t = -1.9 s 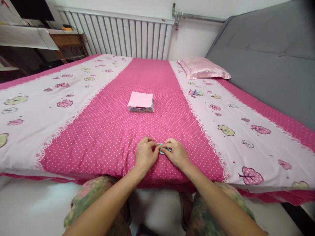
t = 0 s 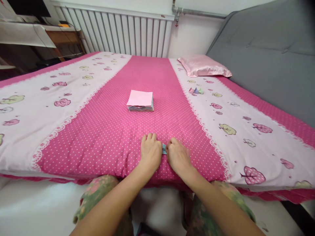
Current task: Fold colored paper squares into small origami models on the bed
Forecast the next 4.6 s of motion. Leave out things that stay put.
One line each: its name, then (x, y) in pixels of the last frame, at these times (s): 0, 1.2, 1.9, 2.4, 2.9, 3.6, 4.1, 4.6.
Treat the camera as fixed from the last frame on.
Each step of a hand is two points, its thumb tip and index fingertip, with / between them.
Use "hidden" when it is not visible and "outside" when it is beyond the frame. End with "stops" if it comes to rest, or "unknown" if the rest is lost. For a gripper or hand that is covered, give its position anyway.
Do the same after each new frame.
light blue origami paper: (164, 149) (163, 149) (164, 147) (164, 147) (163, 146) (191, 128) (222, 113) (220, 98)
left hand: (159, 144)/(159, 148) (159, 147)/(159, 148) (152, 139)/(155, 134) (149, 138)/(154, 136) (150, 138)/(154, 136) (145, 135)/(148, 136) (148, 134)/(149, 137) (174, 123)/(174, 126)
right hand: (170, 147)/(168, 151) (168, 149)/(168, 151) (171, 150)/(167, 140) (175, 153)/(168, 148) (170, 151)/(168, 151) (198, 136)/(195, 134) (226, 120)/(222, 119) (224, 104)/(220, 103)

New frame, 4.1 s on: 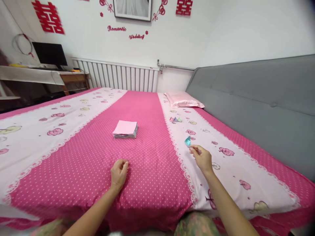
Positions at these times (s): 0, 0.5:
light blue origami paper: (188, 142) (190, 129)
left hand: (128, 162)/(129, 164) (148, 151)/(149, 154)
right hand: (191, 148)/(189, 146) (193, 134)/(192, 132)

